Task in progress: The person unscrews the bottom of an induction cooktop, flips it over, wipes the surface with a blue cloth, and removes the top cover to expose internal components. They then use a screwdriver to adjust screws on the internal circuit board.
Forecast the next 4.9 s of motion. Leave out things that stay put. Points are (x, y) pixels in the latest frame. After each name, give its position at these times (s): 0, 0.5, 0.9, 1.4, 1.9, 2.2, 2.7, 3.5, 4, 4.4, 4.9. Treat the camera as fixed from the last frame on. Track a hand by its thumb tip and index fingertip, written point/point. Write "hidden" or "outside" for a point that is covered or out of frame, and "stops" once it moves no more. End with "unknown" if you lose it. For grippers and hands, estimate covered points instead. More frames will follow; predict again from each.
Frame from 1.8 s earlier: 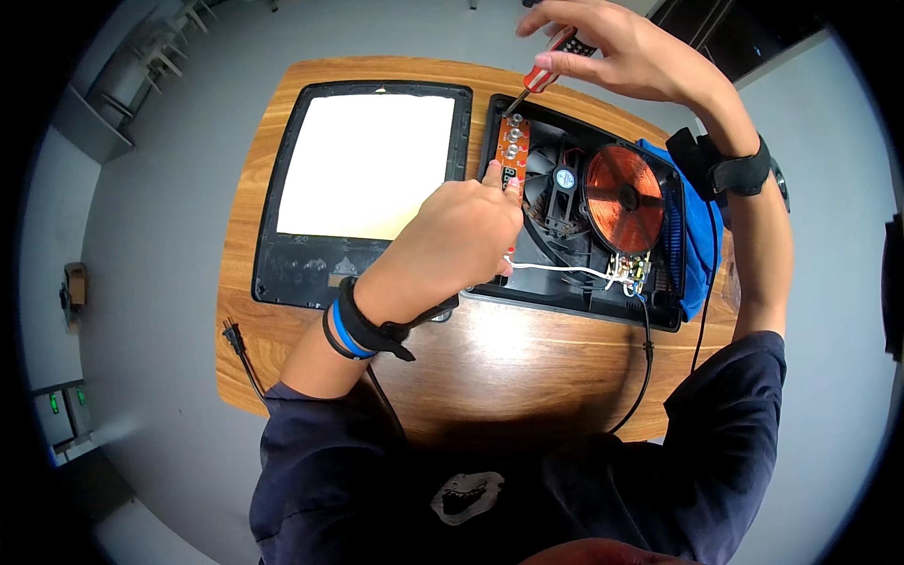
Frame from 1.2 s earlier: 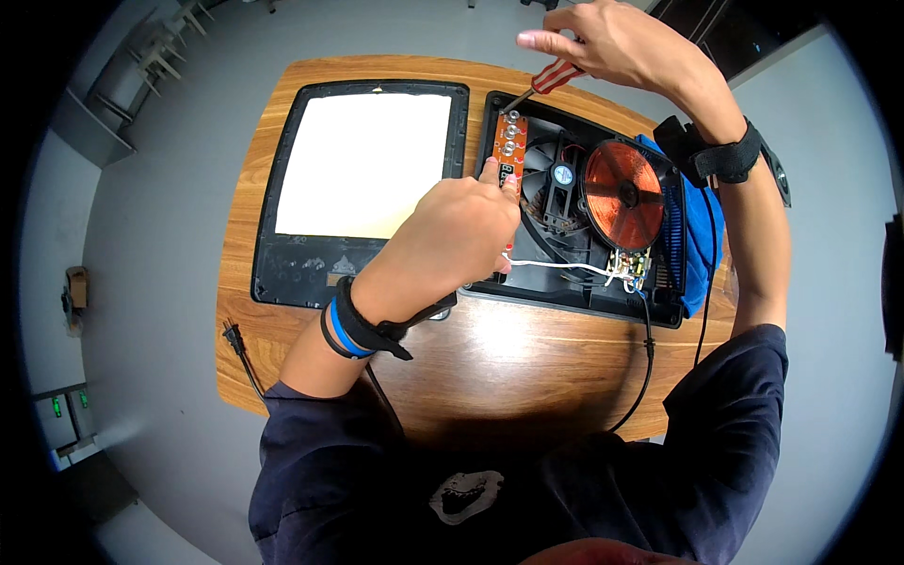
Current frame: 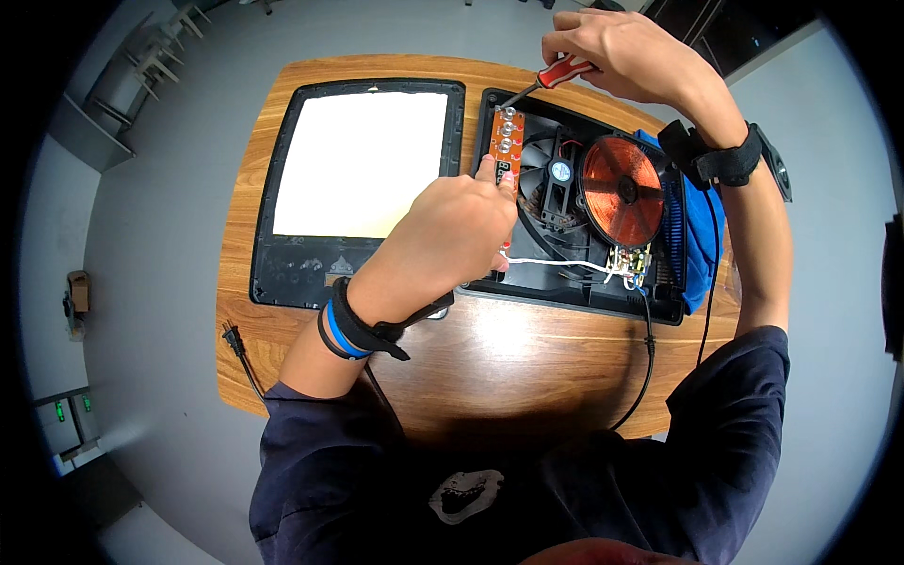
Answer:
red and white flag-pattern screwdriver: (558, 73) (560, 71) (568, 79) (587, 138) (633, 150) (700, 204) (686, 231) hidden hidden (688, 239) (688, 239)
left hand: (501, 270)/(500, 202) (500, 270)/(500, 199) (499, 252)/(497, 181) (499, 163)/(486, 145) (496, 161)/(485, 155) (489, 176)/(508, 166) (552, 225)/(560, 214) (666, 243)/(683, 246) (669, 244)/(682, 243) (639, 240)/(640, 225) (612, 229)/(603, 211)
right hand: (578, 62)/(566, 52) (579, 58)/(569, 50) (596, 78)/(575, 58) (625, 146)/(607, 116) (661, 171)/(659, 143) (706, 222)/(715, 200) (693, 242)/(705, 233) (683, 256)/(690, 247) (689, 242)/(700, 235) (739, 228)/(741, 224) (737, 238)/(734, 237)

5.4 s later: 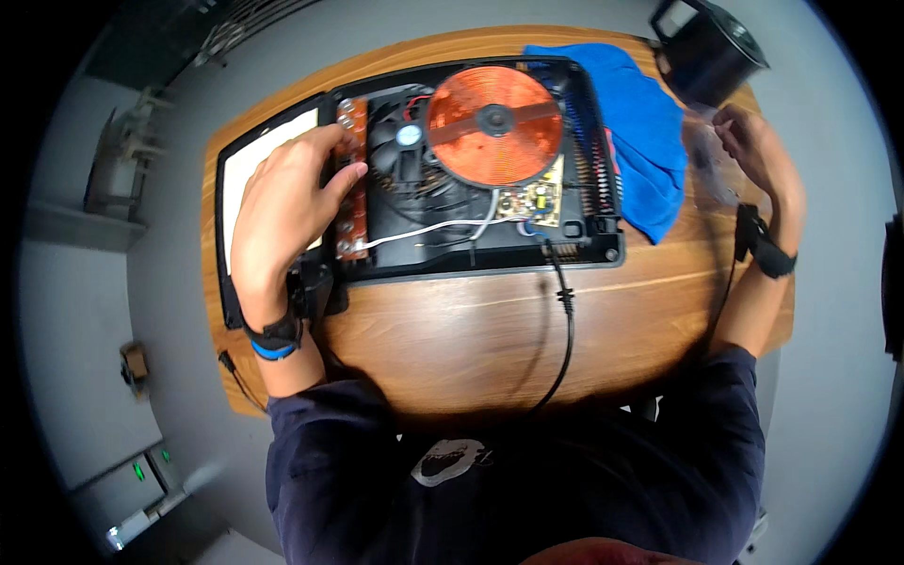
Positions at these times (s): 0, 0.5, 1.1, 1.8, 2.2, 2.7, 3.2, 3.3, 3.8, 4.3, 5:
red and white flag-pattern screwdriver: (612, 148) hidden hidden hidden hidden (586, 80) (348, 234) (344, 235) (327, 241) (309, 231) (294, 254)
left hand: (357, 167)/(347, 144) (334, 234)/(338, 162) (346, 238)/(343, 172) (353, 241)/(349, 176) (348, 241)/(350, 173) (361, 267)/(359, 165) (359, 281)/(347, 178) (364, 292)/(353, 190) (354, 301)/(353, 200) (373, 296)/(356, 200) (383, 302)/(368, 181)
right hand: (719, 128)/(715, 124) (639, 164)/(636, 147) (644, 205)/(615, 116) (637, 200)/(607, 112) (633, 166)/(622, 122) (600, 99)/(598, 66) (387, 220)/(346, 208) (385, 223)/(342, 209) (359, 225)/(327, 216) (333, 250)/(310, 203) (318, 237)/(266, 240)

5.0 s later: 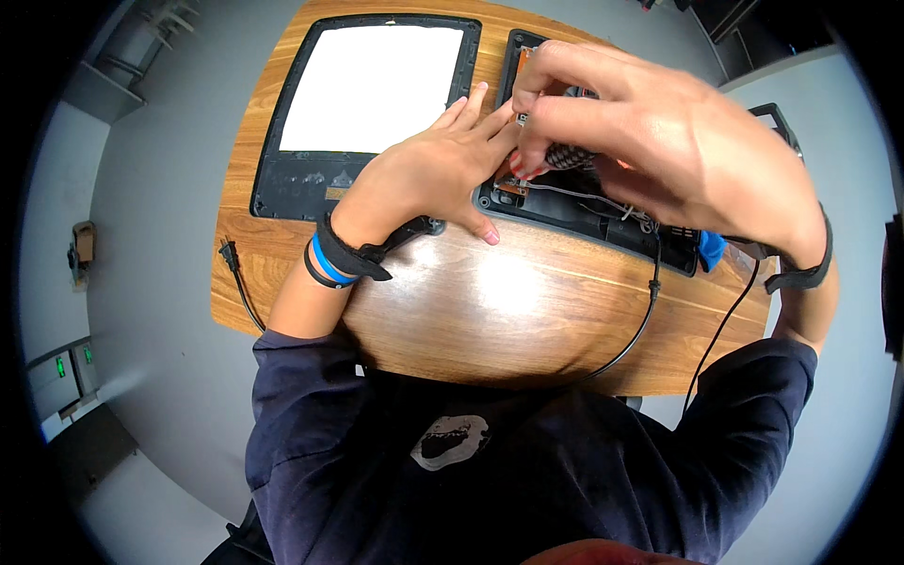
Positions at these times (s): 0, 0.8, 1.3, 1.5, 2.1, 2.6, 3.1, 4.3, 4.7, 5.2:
red and white flag-pattern screwdriver: (544, 157) (539, 148) (547, 139) (549, 149) (542, 156) (540, 156) (594, 147) (604, 152) (576, 159) (563, 161)
left hand: (481, 240)/(524, 122) (483, 237)/(537, 119) (483, 230)/(523, 122) (481, 207)/(519, 131) (488, 179)/(493, 163) (493, 175)/(496, 162) (489, 176)/(493, 165) (490, 178)/(485, 165) (473, 178)/(490, 164) (476, 180)/(488, 165)
right hand: (576, 157)/(533, 126) (552, 151)/(531, 98) (596, 137)/(565, 99) (595, 129)/(564, 108) (596, 141)/(576, 125) (588, 150)/(576, 136) (651, 152)/(623, 132) (658, 168)/(634, 140) (633, 165)/(610, 140) (615, 164)/(591, 141)

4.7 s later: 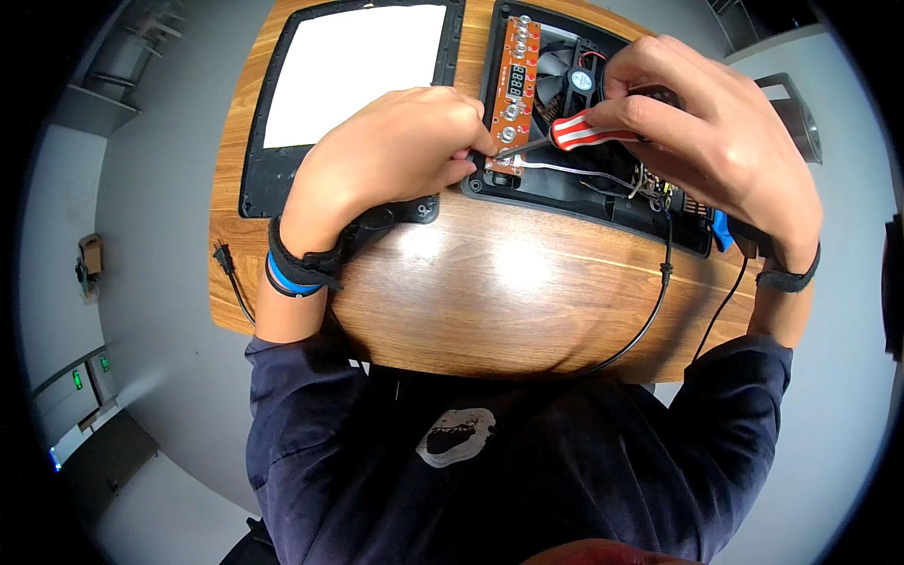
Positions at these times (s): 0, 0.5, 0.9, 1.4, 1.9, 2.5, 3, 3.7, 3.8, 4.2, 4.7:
red and white flag-pattern screwdriver: (573, 133) (558, 136) (549, 135) (535, 135) (570, 143) (569, 152) (628, 166) (639, 169) (633, 168) (604, 179) (618, 196)
left hand: (465, 160)/(483, 144) (468, 162)/(480, 146) (464, 162)/(479, 148) (464, 157)/(477, 147) (463, 156)/(478, 146) (475, 150)/(480, 143) (474, 149)/(473, 146) (483, 164)/(478, 148) (483, 166)/(477, 148) (479, 169)/(465, 154) (584, 189)/(578, 173)
right hand: (638, 138)/(609, 110) (618, 138)/(588, 112) (583, 159)/(560, 89) (601, 126)/(544, 101) (604, 149)/(576, 115) (620, 151)/(591, 130) (668, 176)/(657, 150) (667, 188)/(667, 160) (660, 186)/(660, 158) (631, 206)/(635, 175) (630, 218)/(636, 190)

